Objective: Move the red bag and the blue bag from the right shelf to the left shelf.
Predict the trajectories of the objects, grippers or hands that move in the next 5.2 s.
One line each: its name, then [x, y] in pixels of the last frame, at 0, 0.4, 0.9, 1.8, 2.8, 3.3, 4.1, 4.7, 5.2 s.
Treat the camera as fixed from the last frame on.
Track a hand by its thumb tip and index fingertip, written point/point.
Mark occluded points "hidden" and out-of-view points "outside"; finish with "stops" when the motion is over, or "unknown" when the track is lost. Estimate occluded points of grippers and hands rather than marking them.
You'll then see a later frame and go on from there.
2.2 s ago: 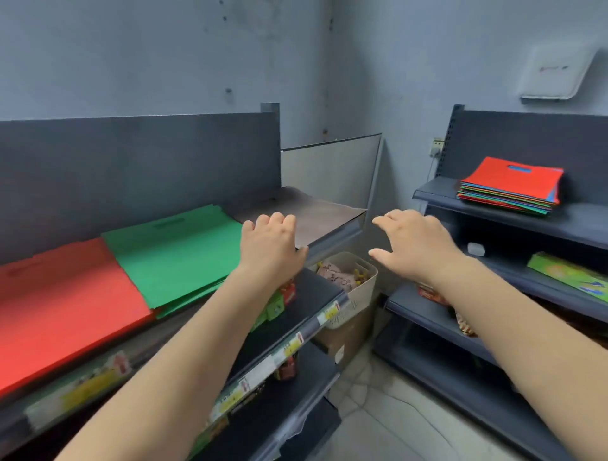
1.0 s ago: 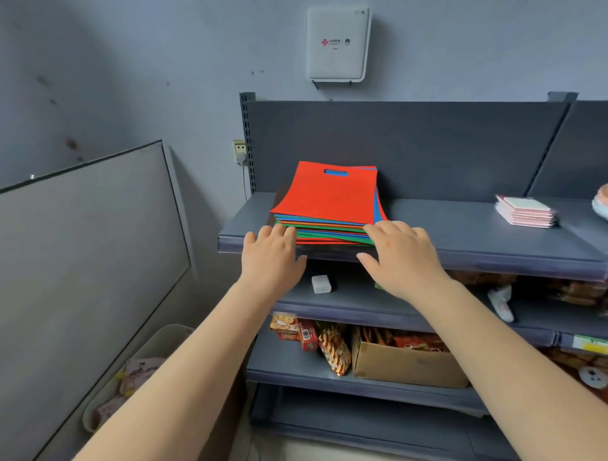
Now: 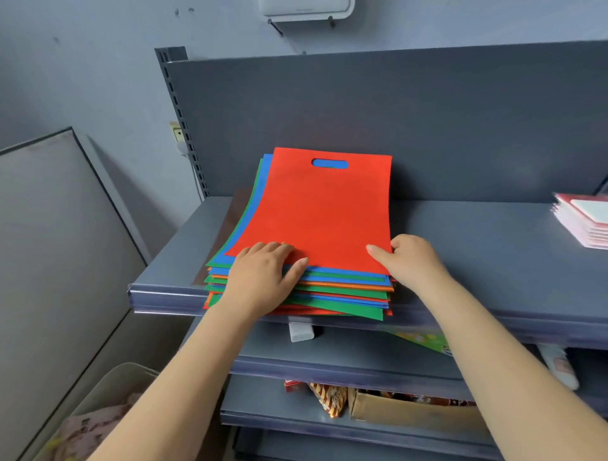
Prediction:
red bag: [321, 209] [344, 206] [347, 197] [155, 331] hidden hidden hidden hidden hidden
blue bag: [249, 217] [249, 217] [232, 196] hidden hidden hidden hidden hidden hidden
left hand: [302, 256]/[290, 248] [268, 235]/[260, 227] [215, 216]/[214, 219] outside unknown
right hand: [368, 244]/[387, 262] [412, 236]/[416, 240] [427, 229]/[418, 213] [279, 340]/[270, 327] unknown

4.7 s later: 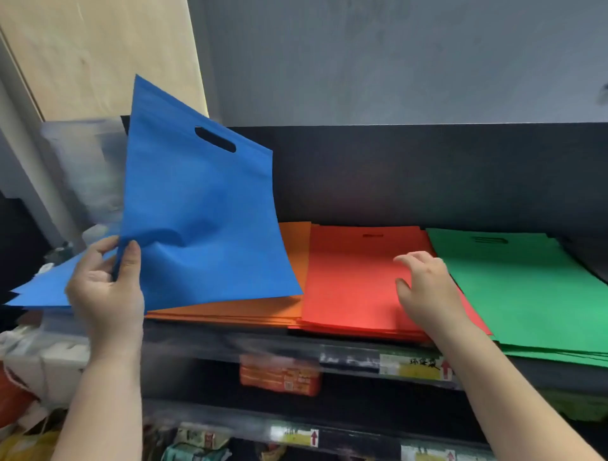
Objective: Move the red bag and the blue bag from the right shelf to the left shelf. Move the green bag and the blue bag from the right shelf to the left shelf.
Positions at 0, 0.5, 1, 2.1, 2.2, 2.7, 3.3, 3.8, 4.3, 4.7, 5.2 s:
blue bag: [204, 214] [85, 204] [118, 262] hidden hidden hidden hidden hidden hidden hidden hidden
left hand: [123, 238]/[122, 236] outside [70, 264]/[60, 257] [472, 248]/[461, 222] [528, 254]/[515, 228] outside outside unknown
right hand: [401, 280]/[396, 261] [184, 246]/[181, 240] [178, 270]/[190, 262] [582, 291]/outside outside outside unknown

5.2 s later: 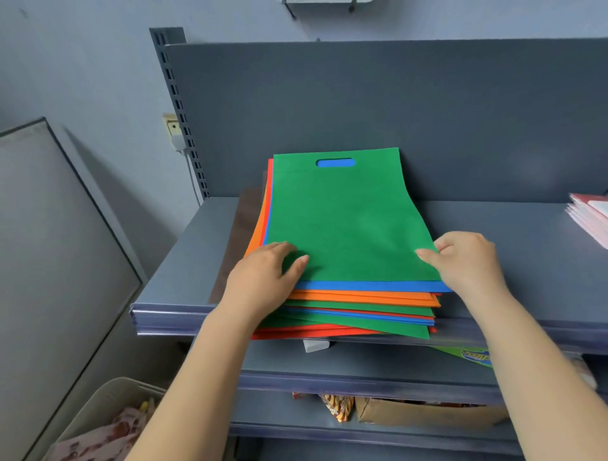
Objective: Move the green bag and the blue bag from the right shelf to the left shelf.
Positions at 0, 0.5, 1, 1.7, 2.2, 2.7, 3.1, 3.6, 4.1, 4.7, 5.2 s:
green bag: [344, 217] [379, 217] [378, 219] [267, 341] outside hidden hidden hidden hidden hidden hidden
blue bag: [366, 286] [279, 230] [257, 225] outside hidden hidden hidden hidden hidden hidden hidden
left hand: [305, 253]/[295, 244] [266, 253]/[247, 250] [218, 263]/[220, 262] unknown
right hand: [418, 246]/[435, 257] [468, 248]/[464, 240] [482, 267]/[475, 241] [439, 434]/[427, 404] outside unknown

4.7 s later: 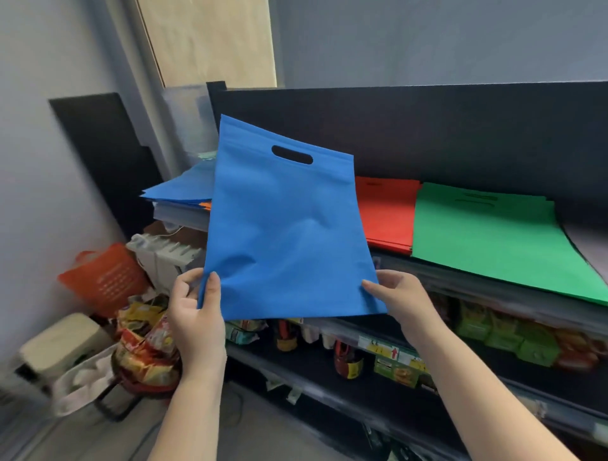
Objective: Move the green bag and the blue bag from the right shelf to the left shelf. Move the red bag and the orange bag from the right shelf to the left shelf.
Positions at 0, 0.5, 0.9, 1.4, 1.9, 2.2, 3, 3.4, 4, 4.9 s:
blue bag: [287, 228] [204, 182] [192, 156] [214, 188] [198, 186] stops
left hand: [209, 272]/[208, 274] [122, 210]/[116, 210] [124, 169]/[120, 168] [159, 186]/[156, 184] [222, 178]/[220, 166] [315, 187]/[313, 170] outside unknown
right hand: [359, 280]/[357, 274] [249, 217]/[246, 213] [211, 183]/[211, 178] [220, 191]/[235, 186] [257, 188]/[271, 170] [364, 204]/[381, 183] unknown

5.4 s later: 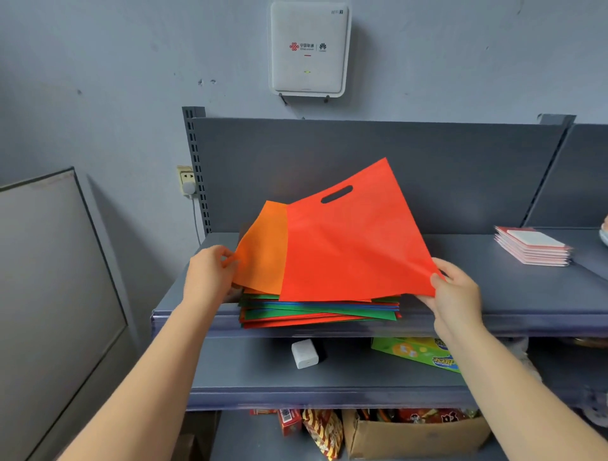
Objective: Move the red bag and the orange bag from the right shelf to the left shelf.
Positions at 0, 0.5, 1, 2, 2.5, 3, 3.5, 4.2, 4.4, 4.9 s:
red bag: [353, 242] [320, 275] [146, 445] hidden hidden hidden hidden hidden hidden hidden
orange bag: [263, 249] [197, 323] hidden hidden hidden hidden hidden hidden hidden hidden
left hand: [232, 260]/[233, 259] [154, 382]/[154, 376] unknown
right hand: [433, 280]/[423, 257] [432, 340]/[422, 310] outside unknown

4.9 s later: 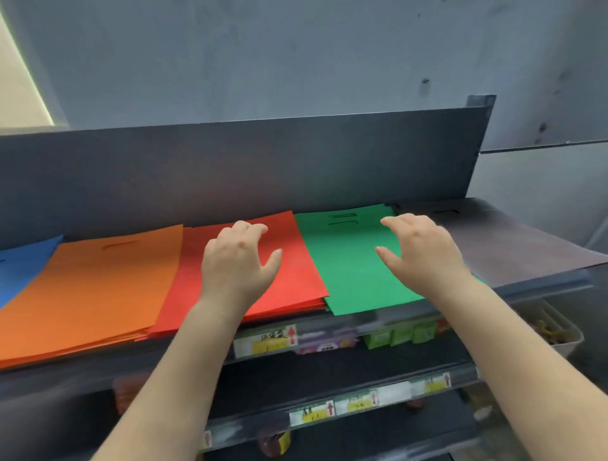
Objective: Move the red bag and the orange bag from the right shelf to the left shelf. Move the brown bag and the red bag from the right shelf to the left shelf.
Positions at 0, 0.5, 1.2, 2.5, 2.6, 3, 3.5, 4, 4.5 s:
left hand: [277, 246]/[263, 226] [579, 236]/[553, 208] outside outside outside outside outside outside outside
right hand: [376, 243]/[382, 214] outside outside outside outside outside outside outside outside

